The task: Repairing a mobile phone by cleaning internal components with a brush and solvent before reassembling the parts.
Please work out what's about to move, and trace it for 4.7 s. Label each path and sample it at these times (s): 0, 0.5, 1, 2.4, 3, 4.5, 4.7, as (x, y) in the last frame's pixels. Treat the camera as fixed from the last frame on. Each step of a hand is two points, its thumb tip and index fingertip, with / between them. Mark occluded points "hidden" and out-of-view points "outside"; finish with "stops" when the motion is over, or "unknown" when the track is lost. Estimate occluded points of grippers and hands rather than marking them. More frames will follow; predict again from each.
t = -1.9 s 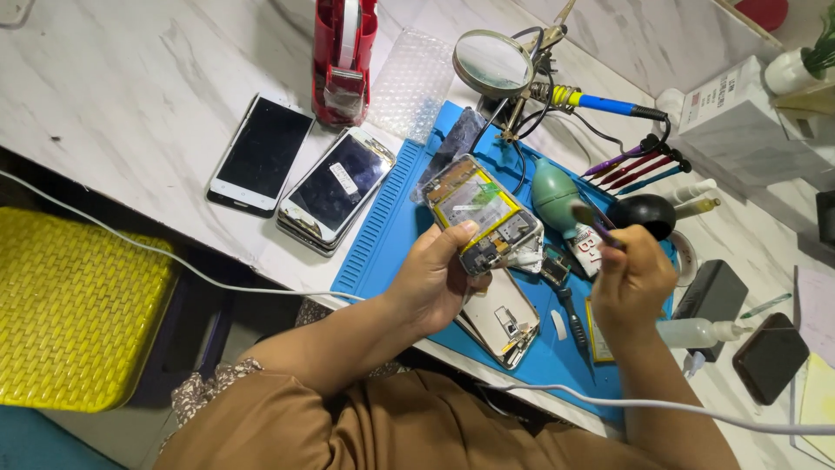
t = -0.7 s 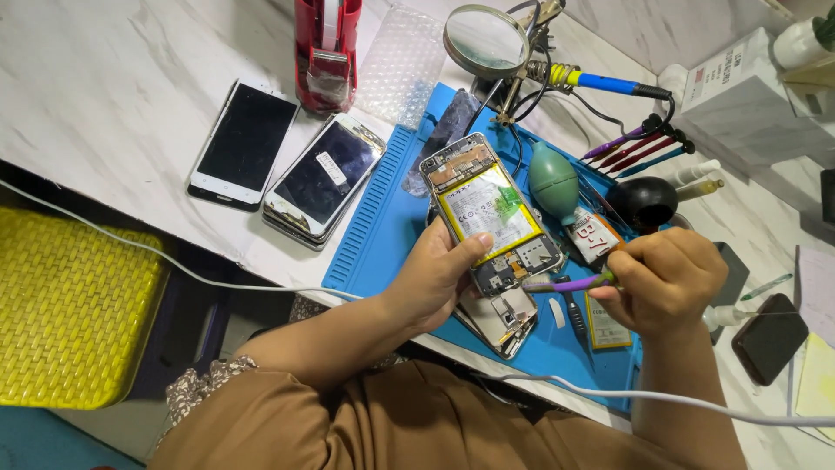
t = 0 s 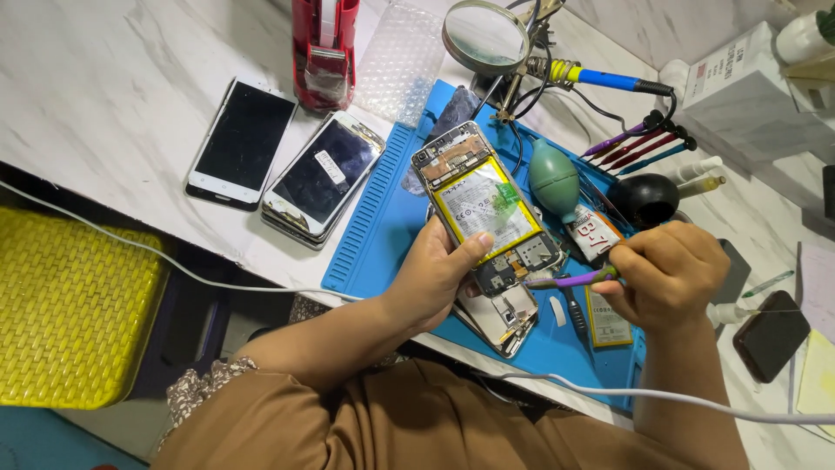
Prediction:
opened phone with yellow-edged battery: (484, 208) (491, 214) (487, 214) (513, 260) (515, 249) (514, 231) (514, 233)
purple and green toothbrush: (595, 275) (572, 289) (608, 267) (585, 305) (594, 280) (598, 259) (597, 260)
left hand: (490, 237)/(491, 210) (491, 238)/(491, 208) (478, 225)/(488, 216) (507, 262)/(521, 261) (509, 250)/(517, 251) (515, 249)/(509, 232) (519, 249)/(513, 236)
right hand: (593, 292)/(614, 262) (574, 298)/(597, 269) (614, 280)/(620, 257) (530, 306)/(541, 293) (542, 291)/(551, 273) (554, 282)/(558, 266) (555, 284)/(557, 265)

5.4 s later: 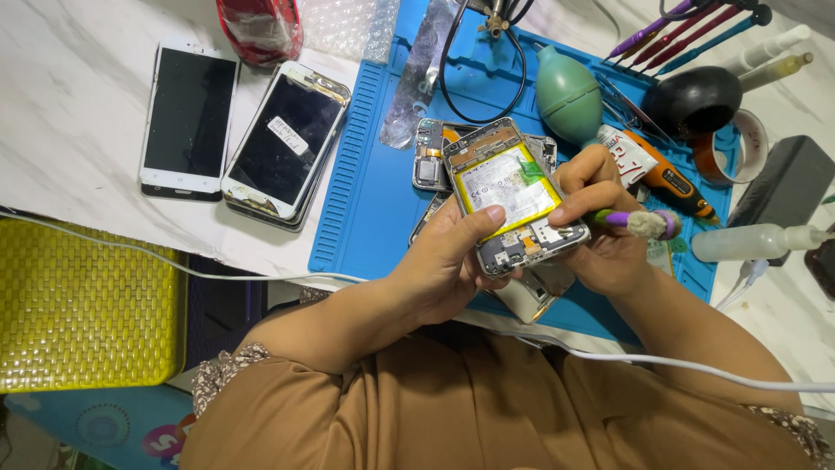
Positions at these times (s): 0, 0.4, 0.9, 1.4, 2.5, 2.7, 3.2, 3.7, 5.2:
opened phone with yellow-edged battery: (511, 195) (511, 198) (509, 193) (499, 181) (485, 176) (483, 174) (479, 173) (475, 174) (554, 245)
purple and green toothbrush: (605, 218) (597, 226) (605, 226) (608, 218) (605, 218) (604, 218) (603, 214) (599, 210) (580, 283)
left hand: (506, 206)/(513, 197) (502, 203)/(511, 195) (505, 203)/(507, 181) (505, 214)/(497, 174) (503, 223)/(485, 166) (504, 224)/(488, 166) (510, 235)/(490, 183) (511, 233)/(486, 182) (540, 296)/(543, 254)
right hand: (550, 246)/(558, 219) (546, 248)/(556, 228) (542, 248)/(559, 229) (557, 265)/(565, 223) (549, 263)/(563, 223) (550, 261)/(563, 221) (550, 254)/(565, 219) (550, 249)/(578, 196) (552, 241)/(564, 234)

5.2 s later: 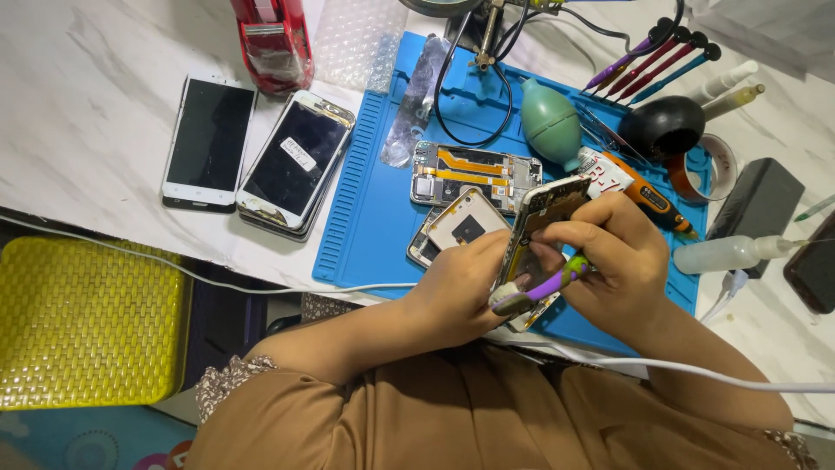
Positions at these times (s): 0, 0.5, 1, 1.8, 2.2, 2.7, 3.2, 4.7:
opened phone with yellow-edged battery: (538, 245) (538, 247) (535, 249) (527, 252) (519, 266) (516, 272) (519, 283) (502, 274)
purple and green toothbrush: (561, 277) (553, 273) (551, 258) (553, 278) (537, 307) (536, 320) (589, 286) (553, 253)
left hand: (528, 293)/(529, 255) (525, 296)/(526, 256) (520, 286)/(507, 275) (522, 278)/(527, 258) (501, 254)/(515, 271) (479, 247)/(494, 283) (489, 265)/(487, 285) (457, 249)/(475, 275)
right hand: (535, 240)/(545, 233) (537, 240)/(543, 230) (549, 245)/(541, 236) (543, 241)/(534, 223) (535, 260)/(520, 258) (532, 275)/(514, 271) (597, 307)/(587, 252) (565, 265)/(582, 250)

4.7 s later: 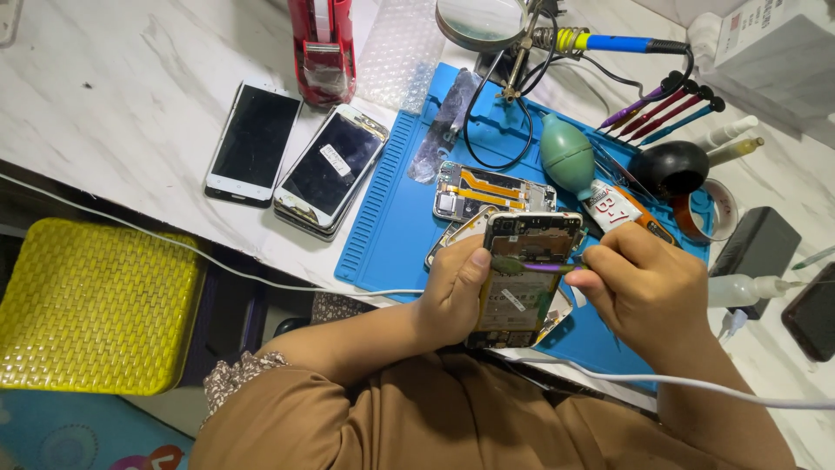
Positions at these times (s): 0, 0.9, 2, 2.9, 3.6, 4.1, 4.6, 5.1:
purple and green toothbrush: (569, 268) (614, 256) (587, 271) (578, 278) (608, 256) (630, 228) (583, 233) (618, 223)
left hand: (483, 253)/(495, 282) (486, 254)/(488, 285) (490, 258)/(494, 287) (487, 265)/(493, 290) (476, 250)/(509, 263) (483, 246)/(503, 270) (492, 246)/(496, 279) (484, 240)/(504, 267)
right hand: (581, 278)/(595, 268) (624, 270)/(637, 248) (591, 288)/(616, 259) (591, 297)/(611, 262) (612, 267)/(631, 246) (631, 241)/(635, 226) (582, 252)/(603, 237) (613, 240)/(629, 234)

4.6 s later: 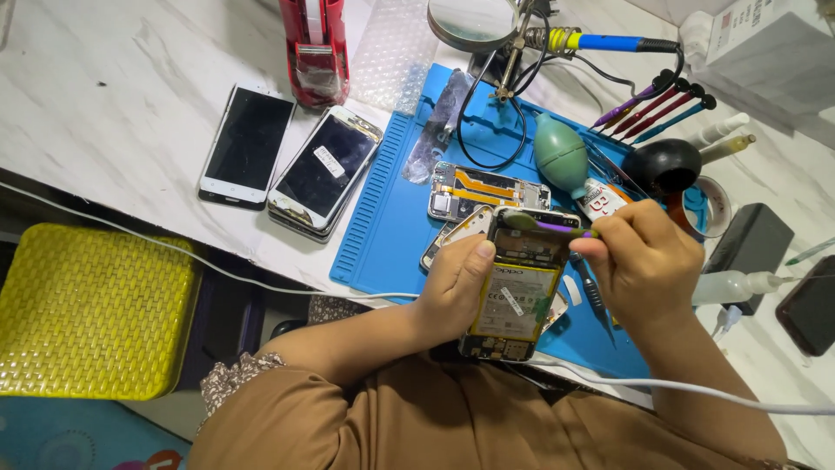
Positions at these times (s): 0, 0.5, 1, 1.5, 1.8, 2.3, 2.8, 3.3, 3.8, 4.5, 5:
opened phone with yellow-edged battery: (519, 283) (512, 279) (505, 274) (503, 272) (504, 271) (511, 279) (511, 275) (513, 279) stops
purple and green toothbrush: (577, 232) (611, 222) (603, 228) (608, 233) (598, 248) (583, 250) (616, 243) (620, 252) (618, 244) (566, 268) (588, 259)
left hand: (486, 246)/(490, 279) (477, 240)/(498, 267) (463, 231)/(475, 267) (459, 228)/(476, 261) (460, 230)/(474, 264) (471, 242)/(486, 272) (472, 242)/(503, 257) (470, 246)/(506, 256) (476, 249)/(501, 267) stops
right hand: (575, 251)/(596, 236) (606, 239)/(622, 232) (611, 240)/(620, 234) (614, 242)/(620, 238) (603, 253)/(611, 245) (586, 259)/(600, 247) (622, 251)/(638, 237) (627, 255)/(634, 242) (619, 251)/(627, 239) (572, 273)/(588, 260) (583, 265)/(599, 260)

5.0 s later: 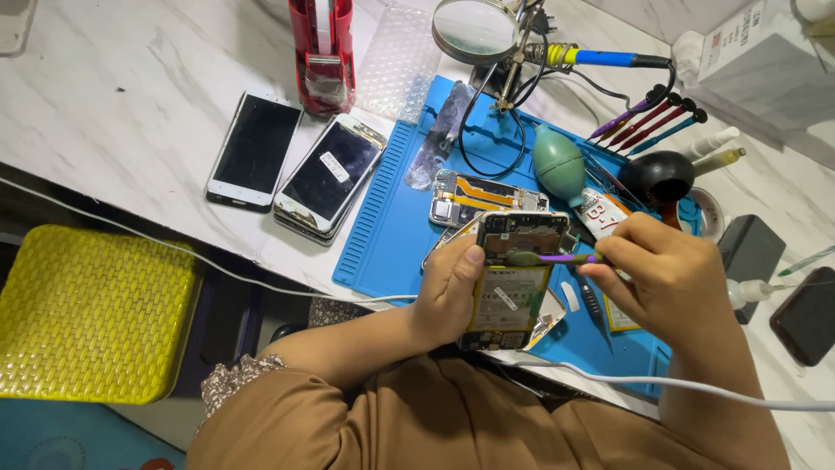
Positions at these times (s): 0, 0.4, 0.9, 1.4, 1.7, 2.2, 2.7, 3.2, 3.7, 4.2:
purple and green toothbrush: (582, 258) (657, 217) (589, 263) (563, 264) (565, 264) (558, 267) (570, 191) (563, 234) stops
left hand: (477, 251)/(498, 274) (469, 252)/(493, 271) (467, 254)/(497, 268) (470, 252)/(502, 263) (471, 253)/(495, 272) (473, 253)/(498, 272) (461, 243)/(502, 248) (455, 240)/(505, 255) (477, 254)/(510, 252) (472, 260)/(506, 245)
right hand: (578, 266)/(594, 262) (649, 225)/(648, 224) (606, 267)/(599, 257) (575, 266)/(581, 258) (578, 267)/(583, 259) (574, 269)/(578, 260) (569, 196)/(583, 189) (506, 297)/(505, 298) (515, 298)/(507, 294) (515, 302)/(507, 296)

